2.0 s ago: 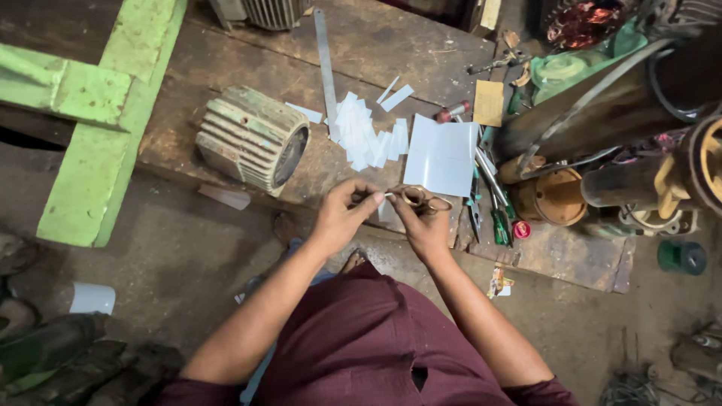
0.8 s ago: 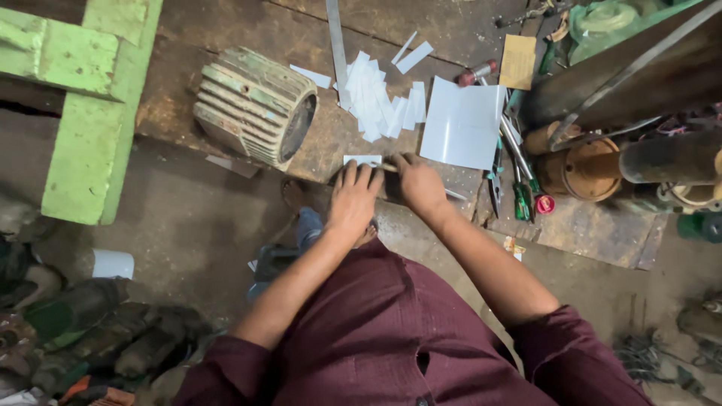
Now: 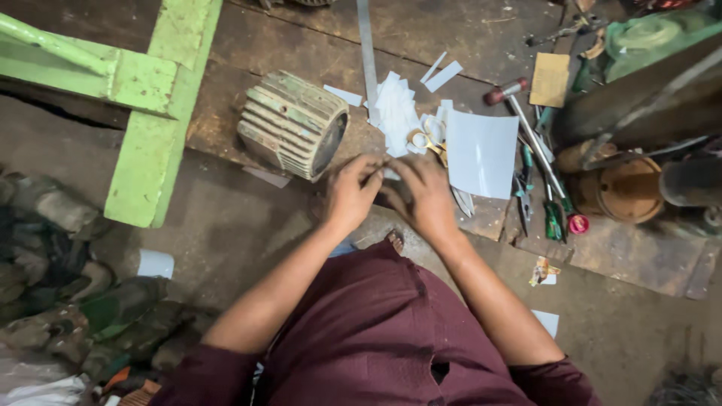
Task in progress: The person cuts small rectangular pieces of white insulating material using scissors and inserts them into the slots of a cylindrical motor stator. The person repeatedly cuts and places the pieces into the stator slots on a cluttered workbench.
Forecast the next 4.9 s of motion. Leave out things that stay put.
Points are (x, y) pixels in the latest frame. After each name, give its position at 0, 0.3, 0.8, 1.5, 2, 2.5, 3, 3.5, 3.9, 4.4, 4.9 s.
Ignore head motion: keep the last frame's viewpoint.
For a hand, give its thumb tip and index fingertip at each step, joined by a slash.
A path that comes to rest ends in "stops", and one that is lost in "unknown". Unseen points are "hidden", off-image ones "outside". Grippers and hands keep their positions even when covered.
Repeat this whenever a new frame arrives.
small white insulation strip: (389, 174) (346, 180) (336, 154) (338, 154) (337, 155) (356, 180) (343, 196) (334, 152) (337, 152) (334, 153) hidden
left hand: (375, 174)/(376, 165) (335, 182)/(334, 176) (285, 206)/(280, 197) (288, 208)/(284, 199) (296, 203)/(293, 196) (344, 196)/(343, 191) (331, 193)/(332, 186) (299, 199)/(299, 192) (293, 208)/(290, 199) (283, 200)/(281, 191) (226, 118)/(224, 117)
right hand: (387, 190)/(393, 164) (348, 188)/(349, 169) (328, 149)/(330, 145) (332, 157)/(340, 147) (331, 155)/(335, 147) (353, 176)/(354, 165) (335, 206)/(339, 185) (331, 153)/(333, 147) (329, 152)/(336, 144) (335, 163)/(342, 151) (333, 160)/(337, 155)

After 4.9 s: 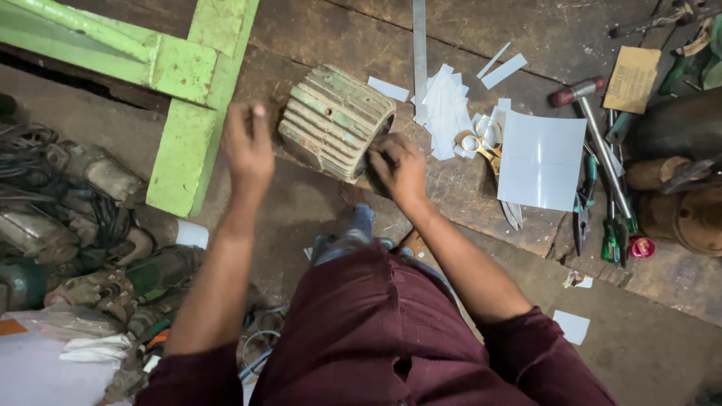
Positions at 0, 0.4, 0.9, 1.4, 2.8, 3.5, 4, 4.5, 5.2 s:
gold-handled scissors: (494, 168) (494, 168) (494, 168) (494, 168) (494, 168) (494, 168) (494, 168) (494, 168) (490, 147)
large white insulation sheet: (541, 161) (541, 161) (541, 161) (541, 161) (541, 161) (541, 161) (541, 161) (541, 161) (573, 139)
small white insulation strip: hidden hidden hidden (434, 190) (475, 254) (465, 236) (477, 248) (470, 239) (416, 164)
left hand: (263, 108)/(261, 106) (306, 93)/(321, 100) (297, 79)/(323, 97) (283, 128)/(282, 127) (483, 252)/(474, 240) (463, 245)/(469, 213) (467, 241)/(474, 233) (474, 241)/(471, 226) (447, 182)/(450, 174)
right hand: (373, 155)/(378, 150) (378, 175)/(369, 149) (402, 166)/(402, 143) (450, 222)/(450, 204) (489, 250)/(492, 240) (493, 239)/(496, 226) (485, 260)/(492, 253) (484, 234)/(487, 228) (480, 147)/(507, 117)

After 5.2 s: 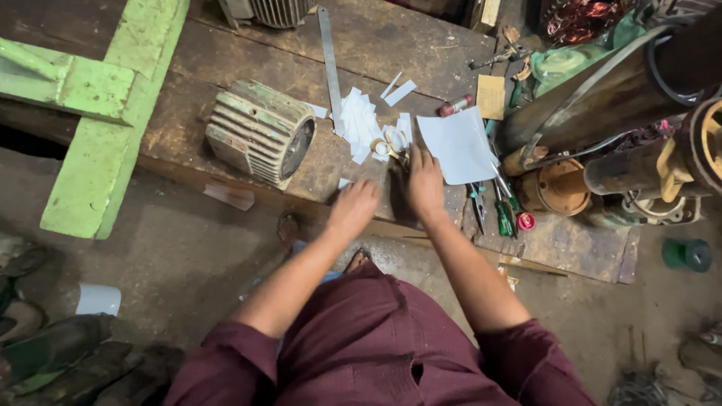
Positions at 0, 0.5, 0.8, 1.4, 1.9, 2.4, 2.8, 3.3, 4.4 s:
gold-handled scissors: (399, 155) (396, 190) (396, 183) (412, 198) (421, 191) (418, 187) (410, 202) (413, 203) (412, 174)
small white insulation strip: (345, 184) (358, 192) (359, 188) (358, 189) (389, 197) (370, 192) (357, 188) (358, 188) (329, 203)
left hand: (373, 197)/(375, 190) (366, 220)/(370, 194) (365, 218)/(371, 190) (370, 215)/(374, 195) (397, 229)/(392, 221) (370, 168)/(373, 159) (369, 223)/(370, 201) (366, 223)/(371, 199) (322, 210)/(321, 208)
right hand: (394, 160)/(409, 133) (383, 192)/(390, 182) (392, 185)/(393, 183) (388, 182)/(389, 178) (392, 189)/(393, 183) (403, 173)/(414, 166) (387, 192)/(383, 175) (388, 193)/(383, 174) (332, 203)/(335, 196)

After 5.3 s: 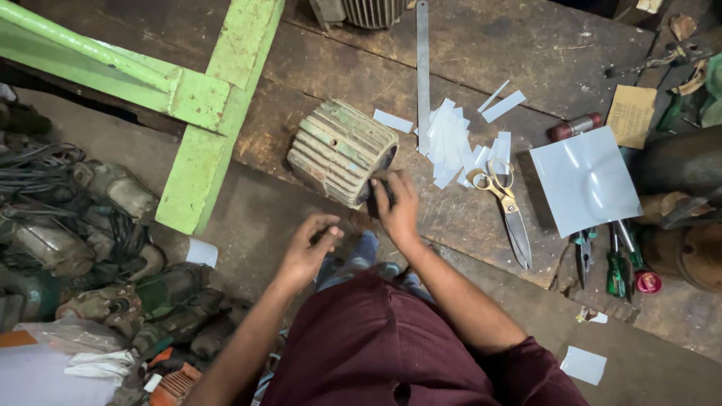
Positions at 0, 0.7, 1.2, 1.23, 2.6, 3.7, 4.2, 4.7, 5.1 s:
small white insulation strip: hidden hidden hidden hidden hidden (420, 235) (461, 242) (494, 234) (484, 226)
left hand: (335, 229)/(337, 221) (327, 234)/(330, 225) (307, 215)/(309, 206) (307, 213)/(308, 204) (287, 148)/(280, 155) (416, 244)/(416, 220) (454, 234)/(459, 225) (488, 250)/(479, 234) (484, 247)/(474, 236)
right hand: (376, 181)/(378, 178) (377, 197)/(385, 183) (377, 193)/(386, 190) (376, 193)/(384, 189) (357, 208)/(356, 179) (446, 236)/(450, 228) (467, 258)/(473, 247) (502, 228)/(506, 223) (496, 219)/(496, 214)

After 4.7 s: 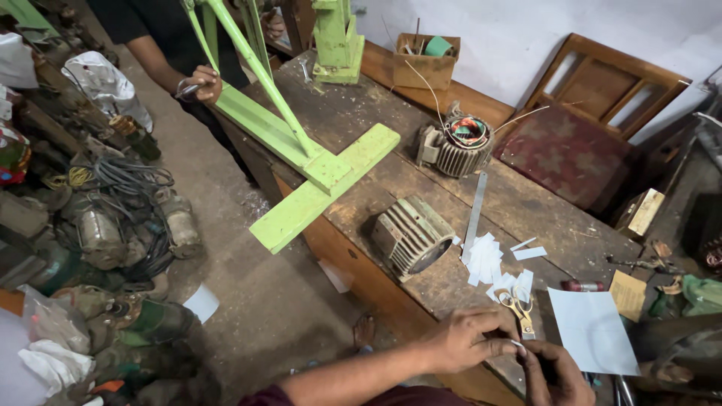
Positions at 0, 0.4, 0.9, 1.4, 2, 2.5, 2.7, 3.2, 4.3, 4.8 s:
gold-handled scissors: (522, 318) (522, 318) (522, 318) (522, 318) (522, 318) (522, 318) (522, 318) (525, 361) (529, 361) (537, 358)
small white insulation strip: (517, 345) (508, 340) (498, 334) (503, 336) (502, 344) (493, 361) (493, 343) (472, 318) (502, 346) (486, 334)
left hand: (513, 349)/(506, 338) (510, 344)/(503, 334) (493, 338)/(496, 313) (497, 331)/(503, 326) (508, 336)/(508, 325) (497, 356)/(498, 351) (491, 326)/(494, 324) (470, 350)/(484, 334) (497, 371)/(503, 363) (498, 323)/(502, 317)
right hand: (523, 347)/(527, 344) (515, 348)/(516, 343) (524, 342)/(527, 333) (506, 346)/(512, 336) (517, 341)/(520, 334) (504, 371)/(508, 369) (507, 345)/(516, 336) (497, 343)/(509, 328) (506, 340)/(506, 346) (517, 336)/(524, 337)

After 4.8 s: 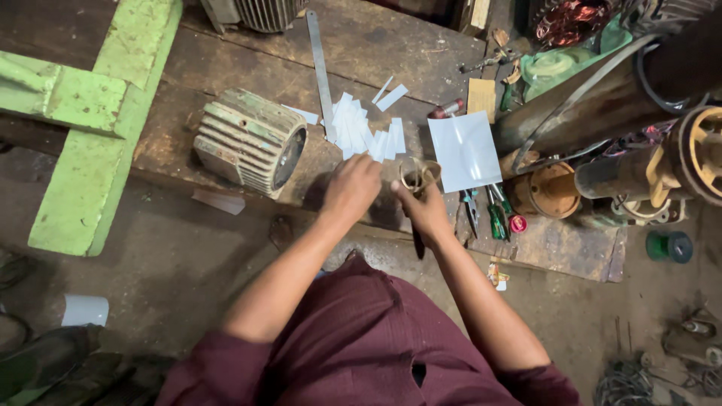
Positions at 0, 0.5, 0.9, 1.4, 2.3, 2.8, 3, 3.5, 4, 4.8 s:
gold-handled scissors: (416, 197) (406, 206) (395, 183) (400, 169) (415, 176) stops
small white insulation strip: (370, 194) (356, 188) (358, 187) (352, 184) (296, 170) (298, 167) (296, 168) hidden hidden hidden
left hand: (377, 179)/(378, 171) (359, 222)/(369, 195) (364, 214)/(373, 188) (369, 206)/(381, 190) (273, 220)/(271, 208) (226, 244)/(225, 234) (222, 242)/(220, 232) (205, 206)/(204, 198) (185, 113)/(221, 126) (190, 169)/(192, 170)
right hand: (395, 184)/(402, 180) (384, 193)/(383, 176) (380, 181)/(389, 175) (391, 164)/(399, 152) (292, 175)/(295, 164) (288, 166)/(294, 158) (291, 172)/(297, 158) (290, 174)/(295, 167) (299, 184)/(291, 167) (354, 232)/(358, 214)

